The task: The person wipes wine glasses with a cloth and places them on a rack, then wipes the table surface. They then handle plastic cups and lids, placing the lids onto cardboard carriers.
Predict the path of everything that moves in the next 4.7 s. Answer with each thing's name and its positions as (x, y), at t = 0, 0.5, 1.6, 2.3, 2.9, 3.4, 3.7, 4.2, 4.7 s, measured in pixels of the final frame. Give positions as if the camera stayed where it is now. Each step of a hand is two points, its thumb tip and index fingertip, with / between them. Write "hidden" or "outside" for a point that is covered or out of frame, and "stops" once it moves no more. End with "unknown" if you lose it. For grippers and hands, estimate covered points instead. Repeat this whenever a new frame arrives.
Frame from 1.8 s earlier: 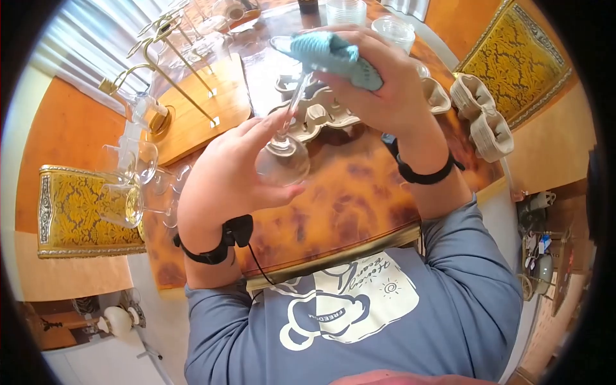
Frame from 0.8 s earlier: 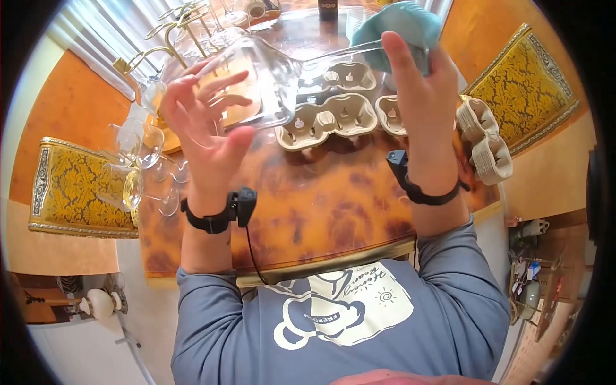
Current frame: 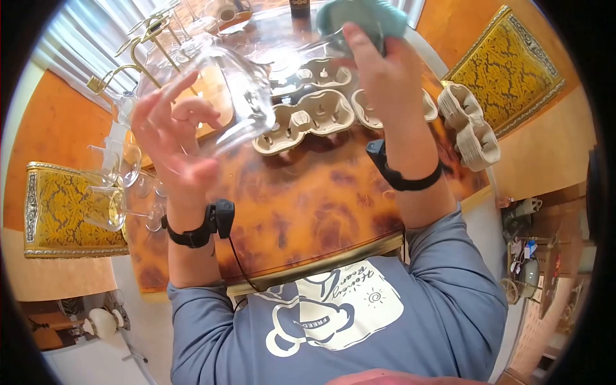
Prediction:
teal cleaning cloth: (361, 24) (358, 24) (326, 61) (353, 57) (357, 90) (363, 84) (374, 64) (363, 56) (350, 58)
clear wine glass: (250, 89) (252, 98) (305, 117) (310, 115) (294, 133) (322, 157) (314, 123) (309, 121) (305, 120)
left hand: (216, 167)/(152, 85) (246, 151)/(187, 96) (233, 112)/(310, 110) (319, 187)/(292, 92) (308, 220)/(308, 105) (269, 168)/(336, 139) (296, 172)/(274, 78) (314, 185)/(277, 87) (307, 189)/(313, 103)
right hand: (353, 26)/(354, 24) (345, 34)/(339, 25) (318, 79)/(308, 66) (333, 63)/(326, 41) (344, 84)/(325, 62) (389, 73)/(337, 74) (397, 48)/(354, 54) (375, 39)/(335, 27) (348, 51)/(324, 39)

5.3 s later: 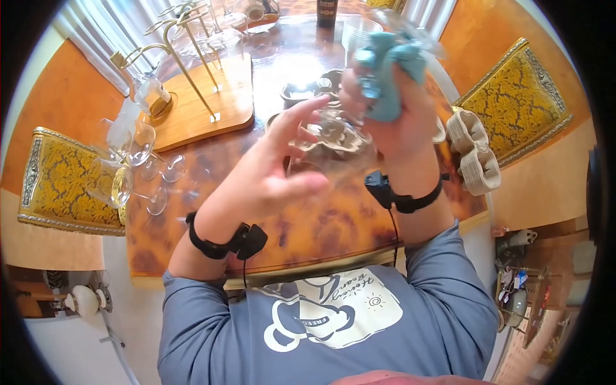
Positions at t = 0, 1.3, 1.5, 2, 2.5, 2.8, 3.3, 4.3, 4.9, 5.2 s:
teal cleaning cloth: (389, 72) (266, 50) (258, 43) (234, 31) (209, 50) (204, 54) (211, 52) (116, 151) (149, 142) (159, 185)
clear wine glass: (342, 135) (262, 73) (256, 69) (240, 53) (224, 69) (220, 72) (224, 69) hidden hidden hidden
clear wine glass: (140, 143) (140, 143) (140, 143) (140, 143) (140, 143) (140, 143) (140, 143) (138, 143) (170, 138) (174, 150)
left hand: (330, 183)/(317, 101) (262, 101)/(215, 72) (245, 98)/(214, 73) (213, 100)/(204, 76) (212, 99)/(217, 84) (213, 104)/(221, 94) (217, 119)/(229, 104) (169, 279)/(190, 269) (178, 210)/(205, 203) (138, 213)/(216, 179)
right hand: (396, 59)/(371, 50) (241, 43)/(250, 39) (236, 31)/(241, 34) (216, 26)/(226, 26) (192, 45)/(200, 47) (187, 48)/(194, 51) (194, 48)/(205, 48) (111, 146)/(91, 140) (145, 147)/(154, 134) (166, 191)/(167, 179)

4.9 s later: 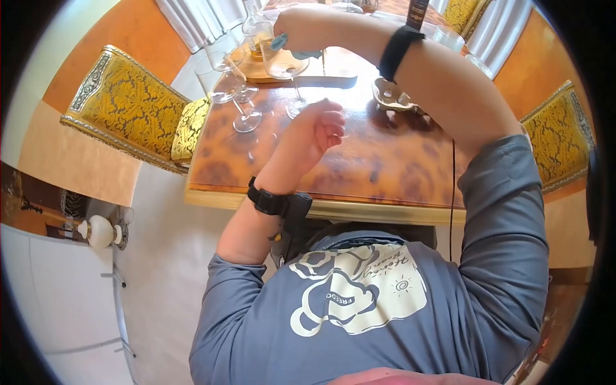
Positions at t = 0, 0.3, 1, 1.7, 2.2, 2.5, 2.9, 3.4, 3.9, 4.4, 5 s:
teal cleaning cloth: (294, 48) (343, 57) (443, 56) (384, 66) (382, 85) (370, 71) (359, 61) (357, 66) (368, 76) (372, 75) (368, 62)
clear wine glass: (288, 65) (313, 64) (387, 66) (354, 65) (345, 76) (329, 71) (325, 65) (316, 71) (320, 78) (324, 79) (327, 67)
left hand: (315, 102)/(338, 106) (286, 83)/(356, 90) (383, 47)/(408, 62) (376, 65)/(370, 38) (395, 101)/(370, 45) (375, 78)/(355, 42) (337, 57)/(352, 43) (362, 64)/(340, 42) (386, 88)/(352, 35) (392, 93)/(355, 32) (352, 57)/(349, 42)
right hand: (290, 50)/(299, 45) (353, 61)/(347, 58) (445, 58)/(460, 57) (403, 113)/(387, 85) (384, 121)/(374, 85) (387, 104)/(374, 79) (374, 81)/(365, 63) (376, 96)/(366, 76) (379, 102)/(367, 84) (384, 103)/(370, 86) (382, 85)/(380, 72)

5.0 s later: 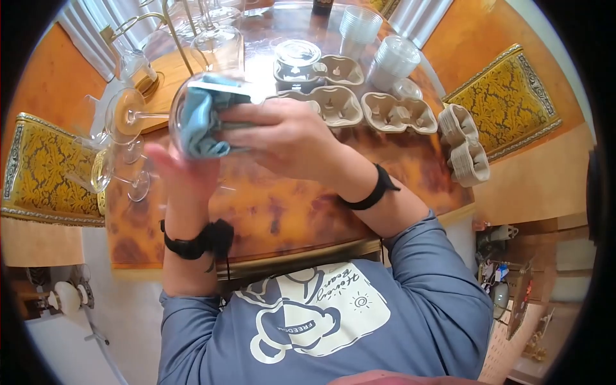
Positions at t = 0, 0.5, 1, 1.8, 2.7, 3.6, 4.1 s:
teal cleaning cloth: (210, 117) (206, 130) (212, 127) (221, 124) (219, 122) (237, 129) (247, 118)
clear wine glass: (188, 116) (182, 131) (187, 129) (193, 119) (190, 123) (197, 136) (204, 128)
left hand: (164, 147)/(192, 86) (160, 151)/(200, 86) (168, 146)/(178, 91) (170, 150)/(208, 96) (167, 134)/(202, 87) (219, 174)/(194, 78) (231, 173)/(200, 76)
right hand: (239, 143)/(228, 129) (239, 156)/(217, 131) (244, 156)/(226, 133) (251, 152)/(242, 128) (243, 155)/(226, 140) (254, 179)/(237, 158) (258, 146)/(248, 145)

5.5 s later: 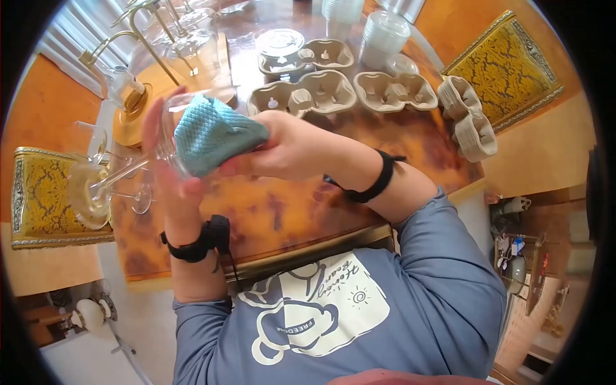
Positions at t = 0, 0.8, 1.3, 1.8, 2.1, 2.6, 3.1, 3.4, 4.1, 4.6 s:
teal cleaning cloth: (214, 133) (219, 146) (219, 143) (228, 144) (220, 140) (220, 138) (224, 128) (215, 138) (234, 132) (239, 134)
clear wine glass: (175, 146) (169, 153) (176, 140) (177, 147) (175, 140) (166, 127) (172, 122) (171, 130) (184, 135) (191, 141)
left hand: (194, 184)/(162, 95) (188, 187)/(174, 100) (205, 177)/(170, 107) (205, 172)/(173, 103) (189, 156)/(176, 98) (214, 188)/(161, 95) (198, 180)/(164, 93) (201, 169)/(178, 96) (212, 176)/(192, 95) (237, 173)/(186, 90)
right hand: (228, 180)/(213, 164) (231, 188)/(212, 167) (232, 184)/(216, 165) (237, 182)/(217, 162) (229, 152)/(211, 147) (228, 161)/(202, 154) (233, 154)/(216, 146) (233, 176)/(210, 159) (249, 159)/(229, 151) (253, 171)/(233, 154)

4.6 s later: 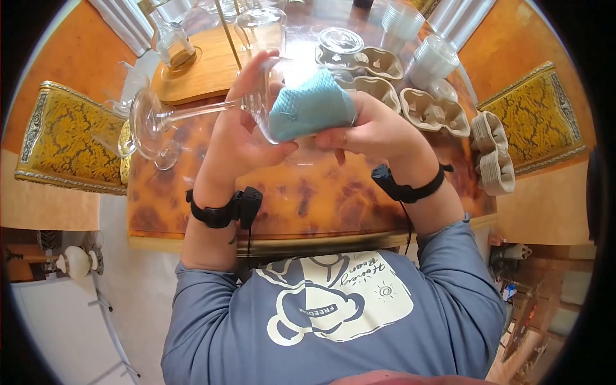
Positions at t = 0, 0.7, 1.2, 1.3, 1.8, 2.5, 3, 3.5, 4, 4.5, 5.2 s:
teal cleaning cloth: (310, 108) (289, 104) (288, 115) (290, 114) (287, 106) (289, 100) (289, 117) (332, 92) (293, 114) (371, 54) (311, 98)
clear wine glass: (260, 102) (256, 87) (244, 113) (247, 108) (251, 90) (239, 92) (238, 107) (221, 88) (250, 96) (243, 103) (239, 98)
left hand: (299, 143)/(264, 54) (248, 141)/(262, 56) (276, 166)/(238, 44) (266, 158)/(247, 55) (267, 143)/(262, 49) (250, 124)/(237, 60) (273, 163)/(232, 68) (190, 101)/(219, 65) (256, 123)/(245, 71) (266, 133)/(244, 68) (206, 103)/(244, 67)
right hand: (316, 145)/(297, 126) (312, 123)/(289, 109) (299, 135)/(280, 124) (303, 135)/(282, 122) (315, 132)/(297, 120) (295, 138)/(276, 121) (290, 163)/(272, 135) (350, 105)/(331, 85) (308, 128)/(278, 92) (372, 64)/(365, 51) (317, 125)/(317, 109)

